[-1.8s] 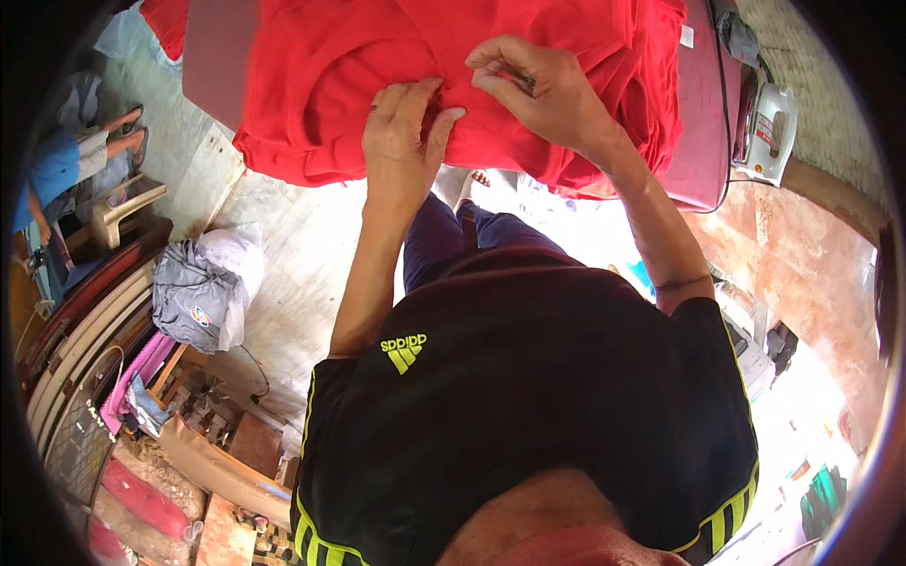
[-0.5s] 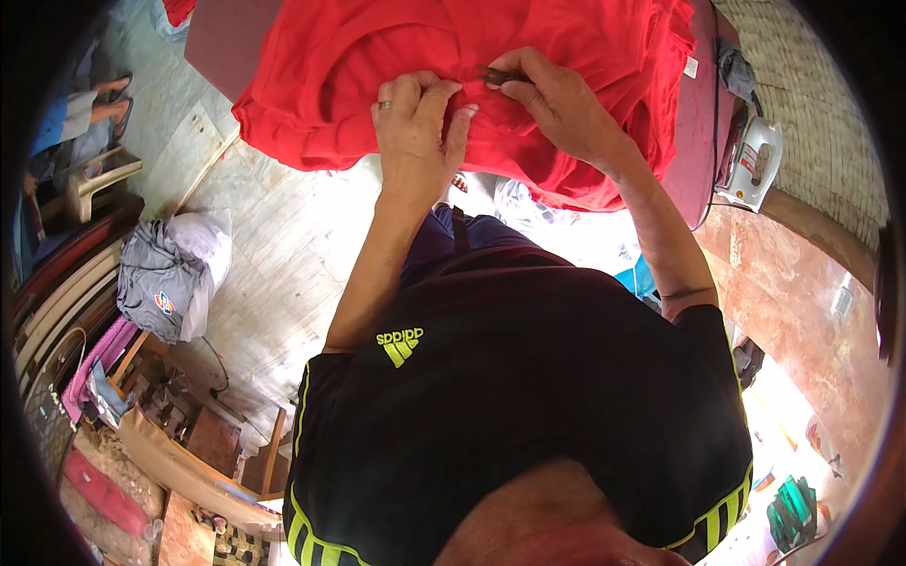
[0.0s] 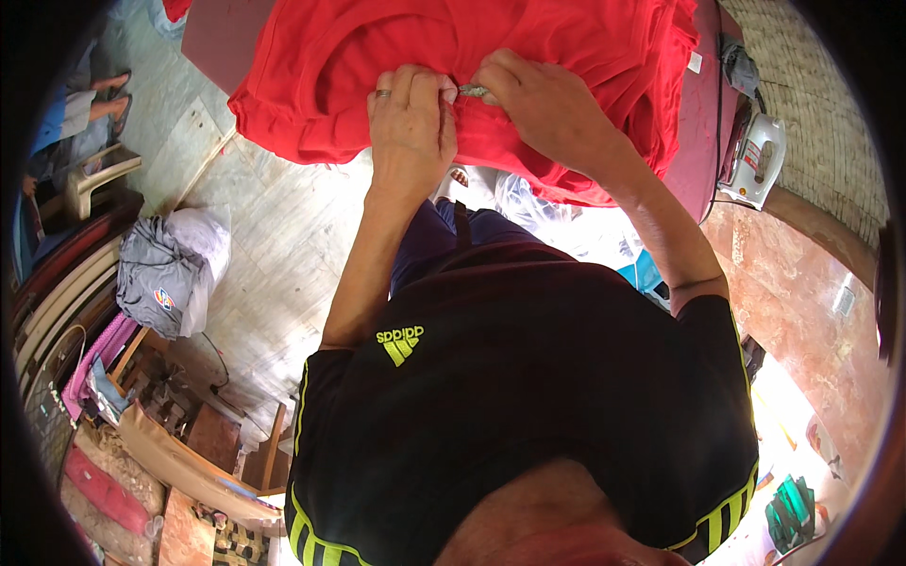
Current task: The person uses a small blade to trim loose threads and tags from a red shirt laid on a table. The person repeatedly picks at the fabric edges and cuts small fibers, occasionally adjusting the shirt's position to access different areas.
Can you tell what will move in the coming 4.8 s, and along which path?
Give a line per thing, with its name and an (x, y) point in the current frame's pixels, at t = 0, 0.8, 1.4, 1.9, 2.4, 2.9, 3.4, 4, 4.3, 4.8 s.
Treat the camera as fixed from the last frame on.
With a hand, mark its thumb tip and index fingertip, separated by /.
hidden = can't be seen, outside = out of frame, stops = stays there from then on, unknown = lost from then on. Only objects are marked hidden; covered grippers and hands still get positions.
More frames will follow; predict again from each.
small metal thread snips: (476, 91) (493, 77) (475, 90) (499, 65) (507, 78) (514, 94) (486, 115) (536, 70) (532, 54) (551, 118)
red sleeveless shirt: (456, 82) (464, 80) (463, 83) (472, 76) (473, 82) (473, 88) (469, 96) (476, 78) (491, 56) (508, 73)
left hand: (442, 100)/(446, 87) (455, 105)/(454, 81) (445, 99)/(447, 89) (475, 108)/(476, 86) (427, 136)/(415, 127) (468, 118)/(465, 110) (462, 117)/(459, 114) (465, 94)/(462, 53) (481, 84)/(486, 46) (467, 74)/(482, 62)
right hand: (487, 99)/(489, 86) (506, 84)/(493, 70) (482, 99)/(485, 85) (509, 73)/(499, 64) (521, 84)/(505, 76) (517, 102)/(503, 85) (498, 124)/(496, 111) (513, 76)/(509, 45) (520, 67)/(519, 49) (555, 109)/(547, 92)

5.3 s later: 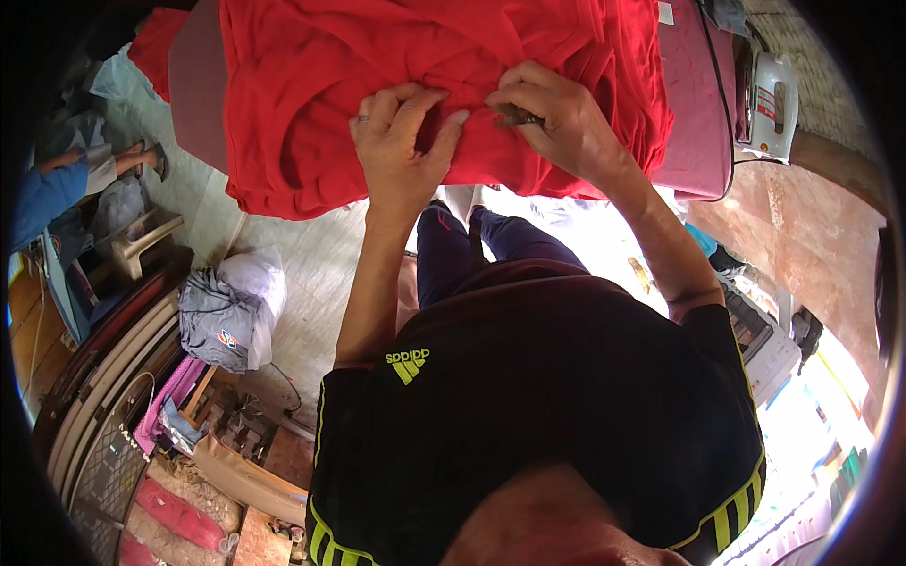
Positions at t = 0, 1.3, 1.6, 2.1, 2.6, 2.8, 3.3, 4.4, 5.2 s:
small metal thread snips: (517, 116) (488, 92) (512, 68) (495, 69) (487, 63) (476, 64) (479, 63) (521, 60) (490, 145)
red sleeveless shirt: (460, 99) (446, 89) (457, 84) (456, 87) (453, 90) (451, 93) (450, 95) (455, 86) (442, 108)
left hand: (452, 114)/(446, 96) (433, 85)/(434, 72) (459, 85)/(451, 69) (459, 87)/(456, 71) (459, 83)/(455, 65) (454, 81)/(455, 70) (454, 82)/(456, 70) (445, 74)/(447, 67) (421, 92)/(410, 85)
right hand: (520, 111)/(496, 97) (471, 95)/(471, 74) (471, 72)/(477, 74) (502, 76)/(492, 64) (488, 76)/(487, 57) (480, 77)/(484, 53) (487, 70)/(485, 55) (482, 71)/(484, 69) (501, 128)/(472, 108)

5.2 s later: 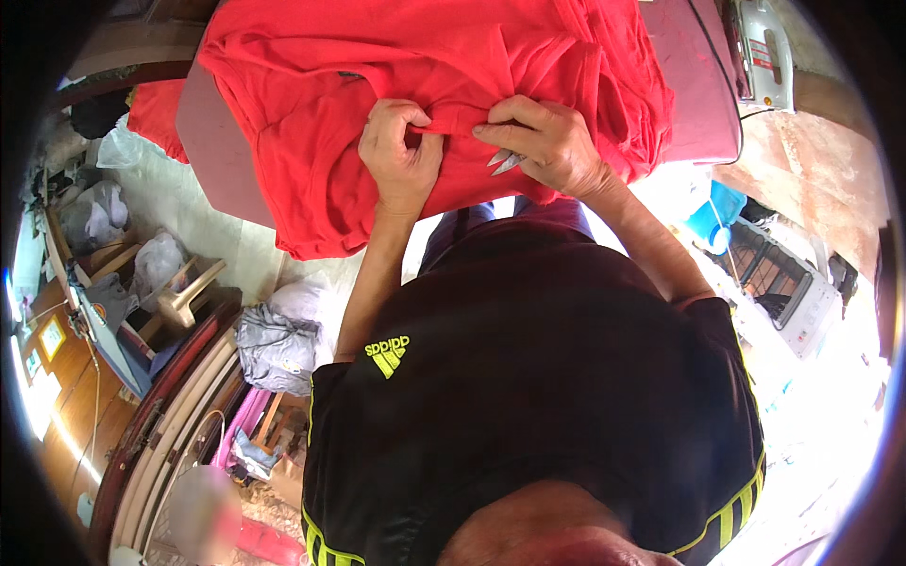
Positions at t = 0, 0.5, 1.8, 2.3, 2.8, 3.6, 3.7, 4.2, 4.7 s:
small metal thread snips: (508, 160) (572, 55) (543, 79) (517, 90) (485, 69) (502, 48) (500, 32) outside (509, 22)
red sleeveless shirt: (456, 134) (461, 115) (453, 111) (460, 115) (454, 116) (458, 97) (457, 91) (468, 92) (469, 88)
left hand: (433, 122)/(421, 120) (434, 97)/(437, 105) (418, 87)/(423, 92) (463, 98)/(459, 79) (449, 84)/(450, 83) (478, 93)/(414, 45) (480, 74)/(435, 36) (429, 56)/(440, 61) (438, 51)/(422, 69)
right hand: (514, 140)/(483, 130) (518, 55)/(514, 39) (492, 94)/(482, 72) (474, 88)/(469, 86) (495, 67)/(480, 56) (483, 52)/(484, 31) (482, 47)/(482, 27) (498, 18)/(490, 14) (487, 41)/(485, 40)

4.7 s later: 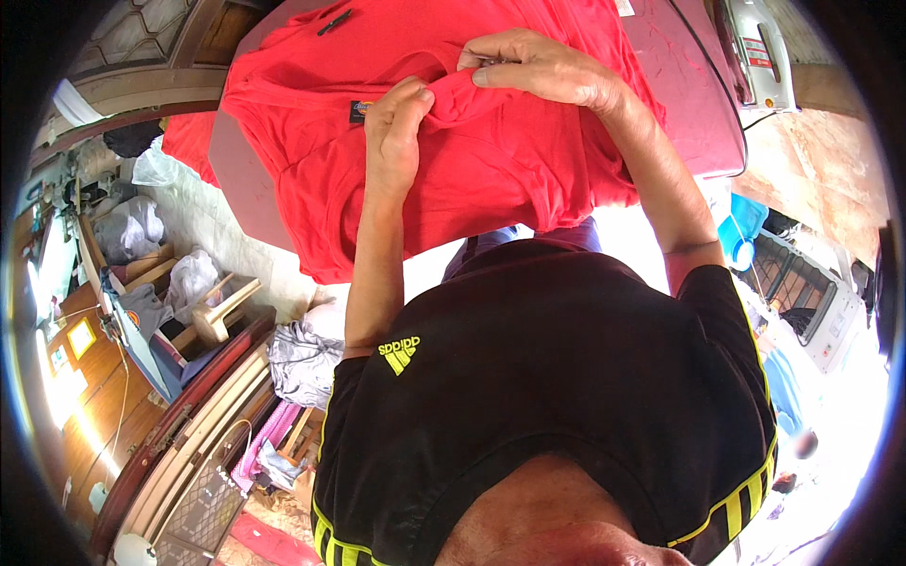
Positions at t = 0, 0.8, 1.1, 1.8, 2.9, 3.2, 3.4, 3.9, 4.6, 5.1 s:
small metal thread snips: (491, 62) (578, 161) (570, 199) (427, 99) (317, 149) (334, 166) (355, 192) (372, 202) (532, 15) outside
red sleeveless shirt: (460, 130) (488, 148) (476, 160) (414, 164) (356, 195) (360, 204) (372, 216) (386, 206) (453, 164) (453, 164)
red sleeveless shirt: (403, 25) (403, 25) (403, 25) (403, 25) (403, 25) (403, 25) (403, 25) (403, 25) (441, 58) (449, 42)
left hand: (429, 97)/(418, 115) (448, 202)/(436, 194) (485, 246)/(481, 226) (286, 92)/(267, 102) (288, 212)/(272, 194) (291, 213)/(274, 195) (297, 233)/(288, 220) (317, 235)/(307, 230) outside outside
right hand: (472, 84)/(472, 82) (551, 170)/(523, 164) (550, 214)/(524, 209) (396, 128)/(391, 99) (299, 173)/(301, 163) (310, 194)/(305, 187) (331, 213)/(335, 209) (365, 207)/(354, 200) (494, 13)/(493, 8) outside

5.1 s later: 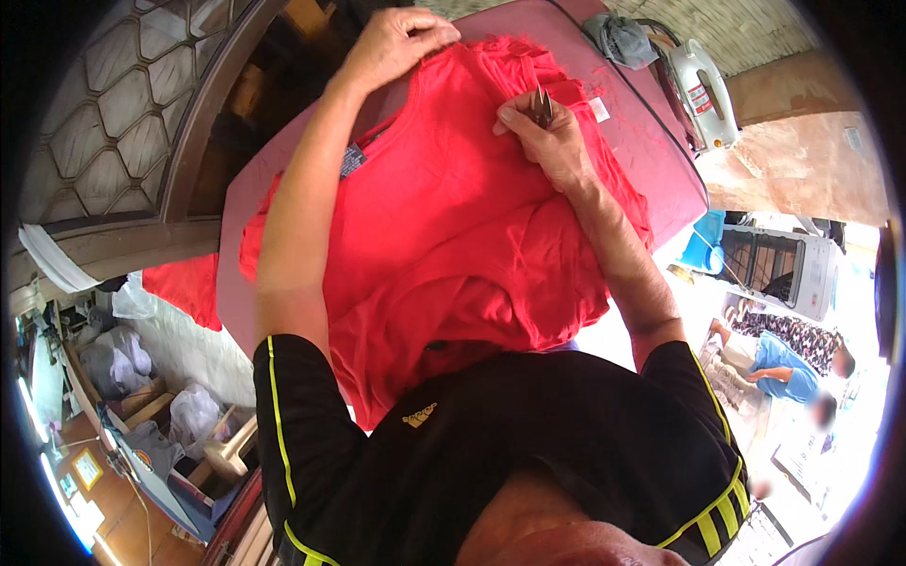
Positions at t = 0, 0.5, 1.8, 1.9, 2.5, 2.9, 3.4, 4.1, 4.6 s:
small metal thread snips: (541, 109) (528, 81) (471, 47) (471, 48) (471, 45) (509, 57) (531, 98) (543, 282) (492, 272)
red sleeveless shirt: (439, 170) (447, 164) (448, 170) (448, 171) (448, 170) (447, 170) (468, 187) (472, 286) (461, 277)
left hand: (450, 35)/(450, 36) (453, 59)/(458, 48) (451, 28)/(438, 31) (451, 28)/(438, 31) (445, 30)/(437, 30) (411, 29)/(405, 13) (462, 142)/(453, 114) (483, 346)/(480, 341) (481, 308)/(463, 303)
right hand: (503, 113)/(502, 114) (509, 58)/(493, 53) (478, 48)/(462, 49) (476, 47)/(460, 48) (472, 44)/(469, 47) (487, 64)/(470, 47) (507, 124)/(484, 117) (538, 291)/(523, 290) (485, 290)/(463, 273)

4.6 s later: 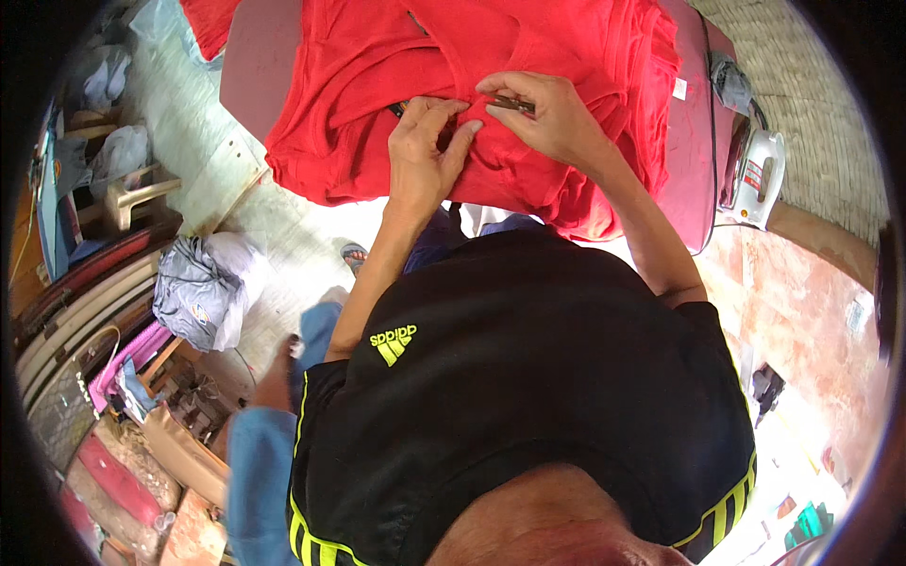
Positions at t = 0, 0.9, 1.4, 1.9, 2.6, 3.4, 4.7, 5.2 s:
small metal thread snips: (512, 103) (467, 111) (485, 102) (480, 107) (480, 120) (495, 102) (511, 96) (511, 90)
red sleeveless shirt: (474, 99) (464, 122) (466, 119) (465, 120) (464, 123) (465, 107) (463, 117) (489, 108)
left hand: (475, 127)/(465, 107) (434, 122)/(430, 120) (450, 117)/(447, 111) (446, 128)/(444, 123) (424, 158)/(420, 160) (455, 113)/(450, 105) (407, 162)/(397, 142) (462, 120)/(482, 85)
right hand: (493, 113)/(486, 84) (474, 120)/(481, 108) (495, 110)/(485, 100) (486, 117)/(482, 103) (493, 127)/(485, 112) (485, 117)/(484, 95) (493, 111)/(486, 81) (510, 105)/(508, 87)

